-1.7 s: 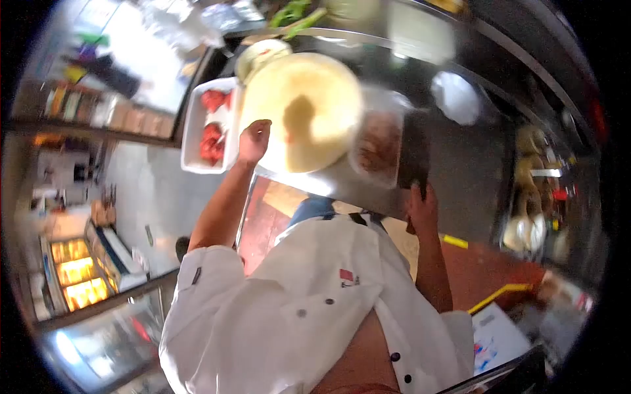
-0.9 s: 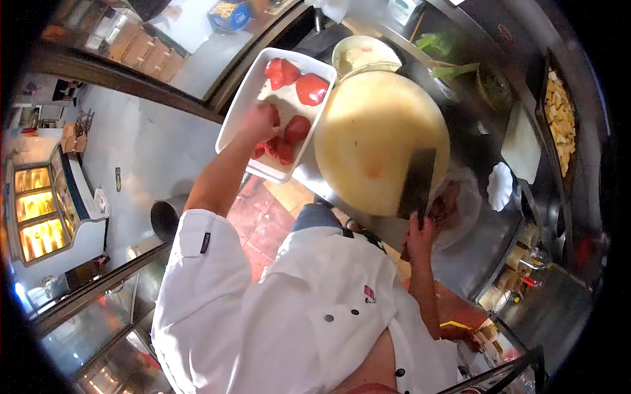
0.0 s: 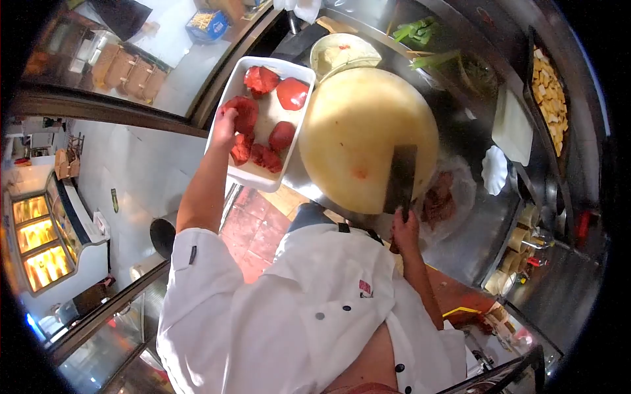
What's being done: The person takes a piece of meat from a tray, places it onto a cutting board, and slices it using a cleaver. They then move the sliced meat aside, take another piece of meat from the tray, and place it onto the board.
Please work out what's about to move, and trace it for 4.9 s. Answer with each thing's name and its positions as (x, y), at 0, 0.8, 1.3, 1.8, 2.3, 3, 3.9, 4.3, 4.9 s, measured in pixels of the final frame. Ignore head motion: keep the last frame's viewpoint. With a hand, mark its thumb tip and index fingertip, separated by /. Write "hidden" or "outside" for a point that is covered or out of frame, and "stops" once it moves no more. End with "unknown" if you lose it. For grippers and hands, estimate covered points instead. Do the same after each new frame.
steel cleaver: (401, 181) (403, 182) (384, 159) (357, 148) (354, 144) (378, 162) (386, 169) (380, 163) (366, 159)
red meat chunk: (241, 113) (357, 159) (357, 160) (356, 159) (356, 158) (352, 166) (358, 166) stops
left hand: (237, 110)/(239, 101) (352, 179)/(365, 166) (352, 167)/(356, 156) (347, 165)/(352, 157) (348, 164)/(353, 156) (345, 169)/(353, 158) (356, 174)/(363, 167) (352, 171)/(358, 164) (352, 172)/(356, 167)
right hand: (397, 210)/(399, 212) (405, 212)/(406, 217) (396, 194)/(402, 196) (381, 182)/(387, 184) (375, 172)/(382, 177) (388, 191)/(392, 194) (395, 203)/(400, 204) (391, 198)/(395, 200) (384, 196)/(390, 197)

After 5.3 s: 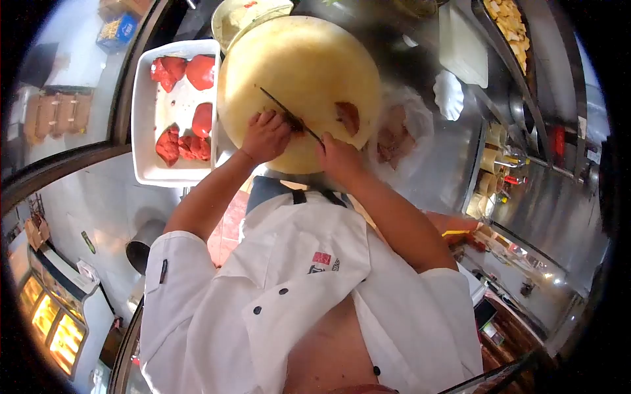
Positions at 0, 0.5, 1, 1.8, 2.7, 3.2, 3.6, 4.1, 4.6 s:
red meat chunk: (286, 121) (285, 121) (282, 121) (279, 119) (277, 120) stops
left hand: (287, 133)/(287, 128) (287, 133)/(289, 128) (285, 132)/(287, 126) (283, 133)/(285, 126) (280, 131)/(282, 125) stops
right hand: (320, 147)/(327, 144) (319, 148)/(327, 146) (316, 145)/(324, 146) (316, 141)/(325, 142) (318, 152)/(326, 152) (324, 152)/(331, 152) (316, 151)/(324, 153) (323, 155)/(329, 155) (311, 154)/(318, 155)

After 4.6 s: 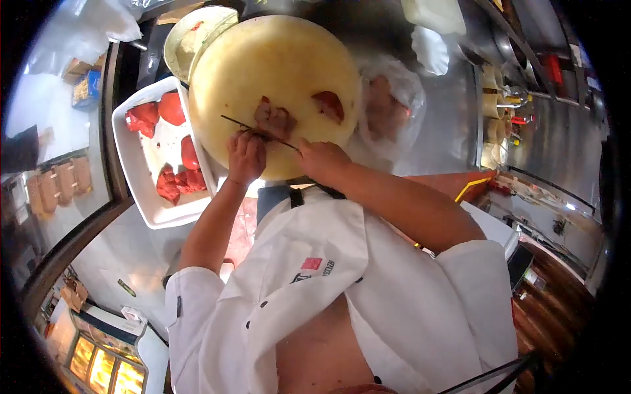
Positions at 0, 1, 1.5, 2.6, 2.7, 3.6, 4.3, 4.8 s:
steel cleaver: (260, 132) (259, 133) (271, 141) (265, 131) (270, 125) (265, 139) (271, 126) (267, 144)
right hand: (299, 157)/(307, 155) (294, 153)/(300, 150) (312, 161)/(321, 158) (302, 151)/(311, 148) (306, 149)/(316, 149) (310, 165)/(318, 161) (305, 151)/(312, 150) (312, 169)/(321, 165)

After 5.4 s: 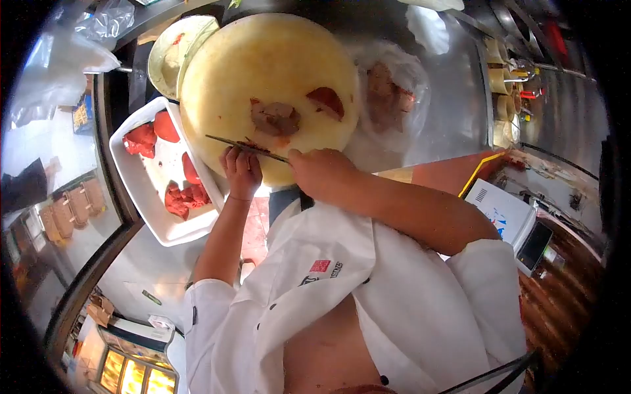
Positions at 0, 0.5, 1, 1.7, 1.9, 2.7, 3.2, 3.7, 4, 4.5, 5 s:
steel cleaver: (248, 148) (243, 144) (294, 119) (283, 137) (272, 143) (245, 139) (246, 144) (247, 144) (243, 150) stops
red meat chunk: (246, 148) (245, 148) (249, 147) (258, 153) (255, 152) (252, 153) stops
left hand: (251, 155)/(249, 150) (252, 155)/(249, 149) (255, 151)/(245, 147) (267, 161)/(256, 148) (260, 161)/(256, 151) (258, 159)/(258, 151) (262, 165)/(260, 151) (259, 163)/(262, 155) (257, 164)/(261, 156) stops
right hand: (298, 169)/(303, 166) (284, 163)/(286, 152) (332, 146)/(338, 141) (321, 163)/(328, 158) (315, 167)/(325, 165) (287, 157)/(296, 151) (286, 161)/(296, 157) (288, 165)/(297, 157) stops

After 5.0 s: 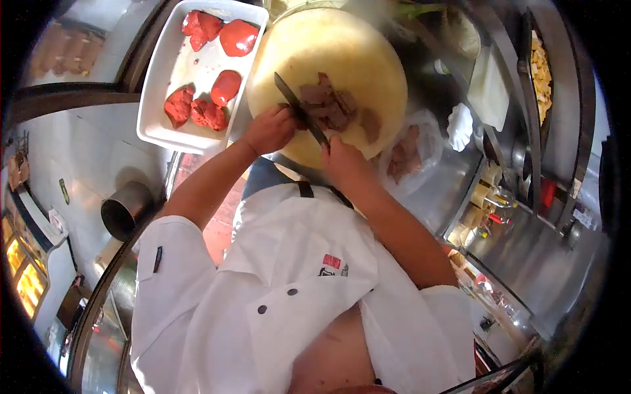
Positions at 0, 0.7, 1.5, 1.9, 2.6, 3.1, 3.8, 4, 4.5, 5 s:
steel cleaver: (300, 107) (300, 109) (298, 109) (297, 109) (303, 118) (301, 114) (317, 121) (327, 123) (318, 125) (321, 140)
red meat chunk: (294, 116) (294, 117) (292, 118) (292, 116) (289, 117) (289, 118) (305, 125) (309, 122) hidden hidden
pile of meat slices: (328, 103) (328, 103) (328, 103) (328, 103) (328, 103) (328, 103) (328, 103) (328, 103) (332, 106) (359, 107)
left hand: (291, 130)/(300, 125) (289, 132)/(295, 121) (287, 131)/(291, 125) (288, 129)/(292, 124) (289, 128)/(293, 122) (288, 127)/(291, 121) (289, 132)/(297, 121) (270, 115)/(271, 103) (298, 84)/(301, 76) (369, 125)/(371, 101)
right hand: (324, 149)/(332, 149) (323, 149)/(334, 147) (322, 146)/(330, 149) (320, 146)/(328, 148) (327, 155)/(337, 158) (324, 153)/(332, 153) (339, 160)/(346, 159) (349, 163)/(357, 164) (336, 163)/(341, 162) (334, 171)/(339, 170)

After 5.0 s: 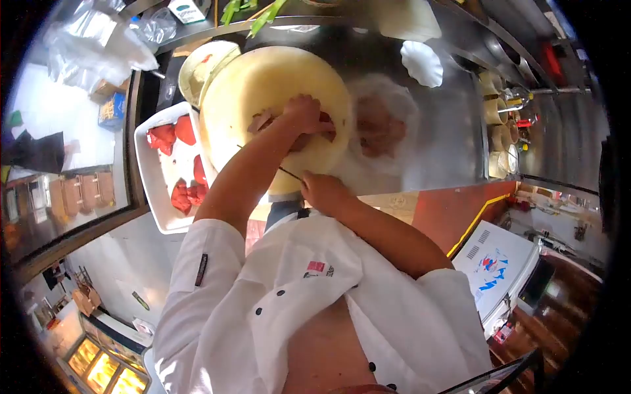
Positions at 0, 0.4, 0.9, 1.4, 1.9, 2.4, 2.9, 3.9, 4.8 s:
steel cleaver: (278, 167) (279, 168) (259, 159) (279, 145) (282, 143) (253, 147) stops
red meat wedge: (326, 126) (328, 132) (317, 150) (239, 140) (252, 157) stops
left hand: (323, 126)/(312, 106) (329, 146)/(326, 127) (315, 157)/(317, 144) (248, 144)/(234, 134) (263, 166)/(249, 155) (256, 160)/(256, 152) stops
right hand: (303, 185)/(310, 182) (301, 185)/(307, 182) (295, 185)/(301, 181) (310, 168)/(317, 168) (309, 170)/(315, 164) (289, 169)/(295, 160) (285, 164)/(292, 159) (289, 169)/(293, 161) (286, 170)/(294, 169)

